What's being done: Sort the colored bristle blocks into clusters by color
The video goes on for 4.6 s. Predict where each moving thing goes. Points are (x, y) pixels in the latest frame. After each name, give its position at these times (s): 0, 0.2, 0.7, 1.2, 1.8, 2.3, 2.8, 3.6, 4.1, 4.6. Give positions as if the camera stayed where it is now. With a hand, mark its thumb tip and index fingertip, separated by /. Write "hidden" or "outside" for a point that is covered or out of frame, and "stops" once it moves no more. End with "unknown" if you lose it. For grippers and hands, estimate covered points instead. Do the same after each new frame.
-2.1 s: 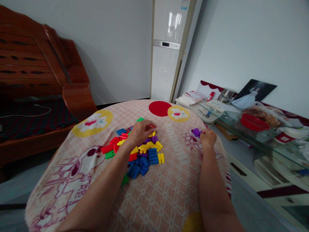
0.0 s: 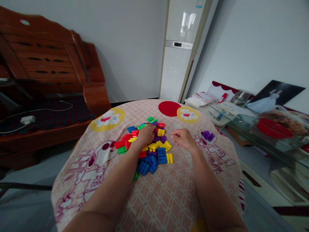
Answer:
purple block: (156, 131) (156, 131) (167, 132) (195, 131) (205, 133) (206, 133) (208, 133) hidden hidden hidden
purple block: (154, 124) (154, 124) (154, 124) (154, 124) (154, 124) (155, 124) (170, 129) (207, 134) (206, 135) hidden
left hand: (153, 133)/(157, 128) (154, 134)/(157, 131) (165, 135)/(168, 132) (166, 132)/(169, 127) (147, 123)/(149, 120) (152, 130)/(157, 127) (167, 132)/(167, 132) (149, 125)/(150, 124) (148, 130)/(151, 130) (156, 141)/(157, 140)
right hand: (172, 137)/(171, 139) (172, 137)/(171, 139) (168, 135)/(166, 136) (195, 130)/(194, 132) (205, 133)/(205, 134) (201, 130)/(200, 130) (174, 131)/(173, 131) (212, 137)/(209, 137) (211, 134)/(208, 133) (196, 130)/(193, 130)

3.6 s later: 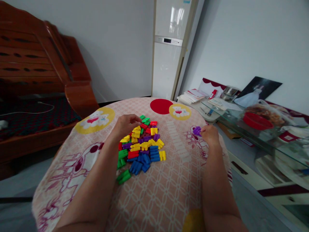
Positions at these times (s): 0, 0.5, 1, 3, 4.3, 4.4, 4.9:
purple block: (142, 140) (142, 140) hidden (143, 139) (170, 129) (191, 127) (199, 133)
left hand: (140, 124)/(140, 123) (139, 129)/(142, 129) (148, 140)/(149, 139) (142, 139)/(146, 140) (162, 132)/(160, 130) (158, 128)/(156, 127) (146, 123)/(145, 123)
right hand: (203, 133)/(200, 133) (201, 130)/(199, 129) (187, 126)/(185, 127) unknown

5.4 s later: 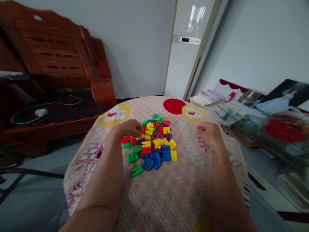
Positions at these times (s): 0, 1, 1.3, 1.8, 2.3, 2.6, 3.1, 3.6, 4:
purple block: hidden (154, 147) (175, 131) (211, 128) (212, 132) (210, 132) (208, 136) hidden hidden
purple block: (141, 142) (141, 142) (141, 142) (141, 139) (153, 126) (161, 125) (168, 125) (175, 128) (175, 128)
left hand: (140, 136)/(141, 136) (142, 139)/(146, 136) (141, 138)/(145, 136) (143, 134)/(144, 135) (150, 125)/(150, 123) (158, 124)/(157, 123) (164, 127)/(163, 126) (170, 133)/(170, 131) (173, 134)/(176, 126)
right hand: (197, 130)/(195, 130) (156, 148)/(159, 148) (175, 133)/(174, 133) (212, 128)/(211, 128) (214, 130)/(213, 130) (212, 129)/(210, 131) (210, 131)/(208, 131) (175, 129)/(172, 125) (175, 130)/(176, 123)

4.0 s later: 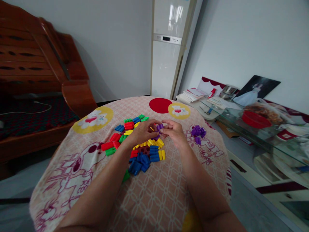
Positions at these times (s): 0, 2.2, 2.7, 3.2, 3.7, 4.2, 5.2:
purple block: (160, 128) (200, 135) (200, 136) (198, 135) (198, 135) hidden hidden
purple block: hidden hidden hidden hidden (149, 130) (155, 130) (204, 135)
left hand: (158, 134)/(162, 125) (157, 133)/(158, 130) (157, 133)/(158, 130) (157, 133)/(159, 130) (156, 132)/(158, 130) (158, 125)/(155, 126) (156, 125)/(153, 126)
right hand: (160, 130)/(161, 123) (199, 142)/(200, 140) (203, 138)/(202, 137) (199, 135)/(202, 133) (199, 133)/(203, 132) (158, 133)/(159, 127) (207, 136)/(205, 135)

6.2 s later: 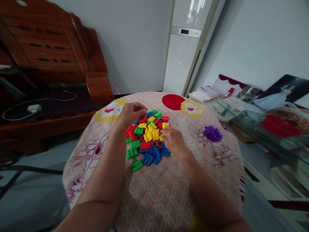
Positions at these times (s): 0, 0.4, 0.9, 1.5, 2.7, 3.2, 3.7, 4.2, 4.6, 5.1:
purple block: (168, 133) (167, 134) (166, 134) (168, 134) (209, 129) hidden hidden hidden hidden hidden
purple block: hidden hidden hidden hidden hidden hidden hidden (164, 125) (168, 130) (182, 126)
left hand: (148, 112)/(146, 112) (146, 111)/(144, 111) (151, 113)/(149, 113) (153, 113)/(150, 113) (152, 112)/(149, 113) (141, 111)/(142, 111) (136, 118)/(139, 117) (154, 120)/(155, 117) (167, 129)/(168, 129) (171, 128)/(174, 123)
right hand: (161, 136)/(159, 137) (167, 134)/(163, 132) (169, 136)/(166, 135) (171, 137)/(167, 133) (210, 131)/(210, 133) (200, 125)/(199, 126) (166, 126)/(164, 123) (166, 128)/(166, 135) (170, 129)/(169, 126) (184, 125)/(183, 126)

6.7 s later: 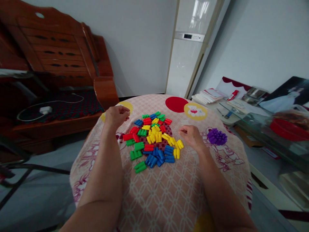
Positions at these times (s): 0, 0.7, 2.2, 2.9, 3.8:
blue block: (169, 149) (169, 149) (185, 128) (195, 127) (194, 128)
blue block: (139, 123) (139, 123) (153, 116) (174, 130) (194, 123)
left hand: (130, 114)/(129, 111) (130, 114)/(132, 113) (152, 120)/(154, 116) (173, 134)/(176, 129) (173, 128)/(175, 123)
right hand: (180, 132)/(178, 134) (162, 142)/(157, 141) (187, 130)/(186, 128) (196, 129)/(195, 126) (196, 125)/(195, 123)

